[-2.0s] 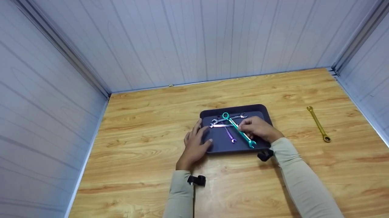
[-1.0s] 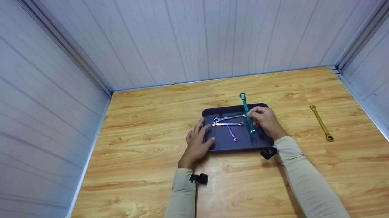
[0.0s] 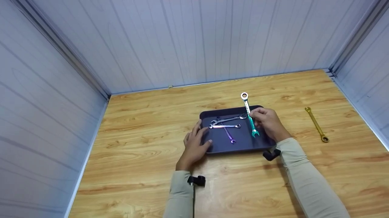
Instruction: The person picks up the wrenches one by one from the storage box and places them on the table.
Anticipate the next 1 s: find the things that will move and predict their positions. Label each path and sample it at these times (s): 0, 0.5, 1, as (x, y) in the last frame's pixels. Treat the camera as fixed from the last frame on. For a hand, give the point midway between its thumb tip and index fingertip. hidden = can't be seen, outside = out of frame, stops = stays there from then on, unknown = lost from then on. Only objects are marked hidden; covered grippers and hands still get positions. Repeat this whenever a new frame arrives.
green ratchet wrench: (249, 114) (252, 115) (260, 115)
right hand: (249, 114) (251, 113) (258, 111)

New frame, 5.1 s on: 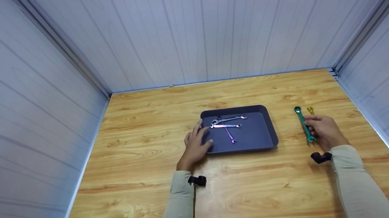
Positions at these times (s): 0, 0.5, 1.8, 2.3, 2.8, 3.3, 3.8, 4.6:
right hand: (302, 118) (302, 117) (305, 117) (307, 115) (301, 111) (291, 110) (273, 109) (257, 106)

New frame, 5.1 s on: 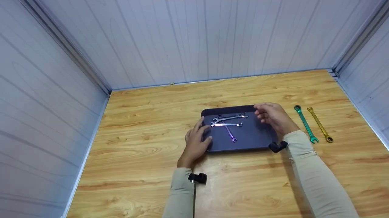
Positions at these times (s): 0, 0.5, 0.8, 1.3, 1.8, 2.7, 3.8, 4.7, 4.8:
right hand: (254, 106) (249, 108) (246, 110) (241, 111) (238, 112) (230, 117) (228, 123) (225, 127) (225, 127)

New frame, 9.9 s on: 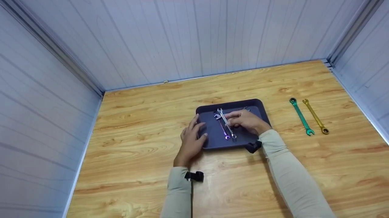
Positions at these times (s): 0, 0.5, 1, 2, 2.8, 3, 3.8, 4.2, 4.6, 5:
small silver combination wrench: (227, 124) (229, 119) (230, 118) (232, 115) (233, 114) (233, 113) (243, 112) (248, 112) (252, 112) (258, 111)
right hand: (224, 119) (226, 117) (227, 115) (230, 111) (230, 109) (230, 108) (240, 107) (244, 107) (249, 106) (254, 106)

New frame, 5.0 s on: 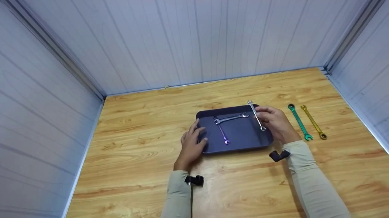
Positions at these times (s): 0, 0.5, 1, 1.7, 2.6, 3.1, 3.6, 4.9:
small silver combination wrench: (257, 116) (262, 115) (269, 117) (280, 120) (290, 120) stops
right hand: (253, 111) (259, 111) (266, 112) (277, 115) (287, 114) (287, 113) (286, 114) (289, 116)

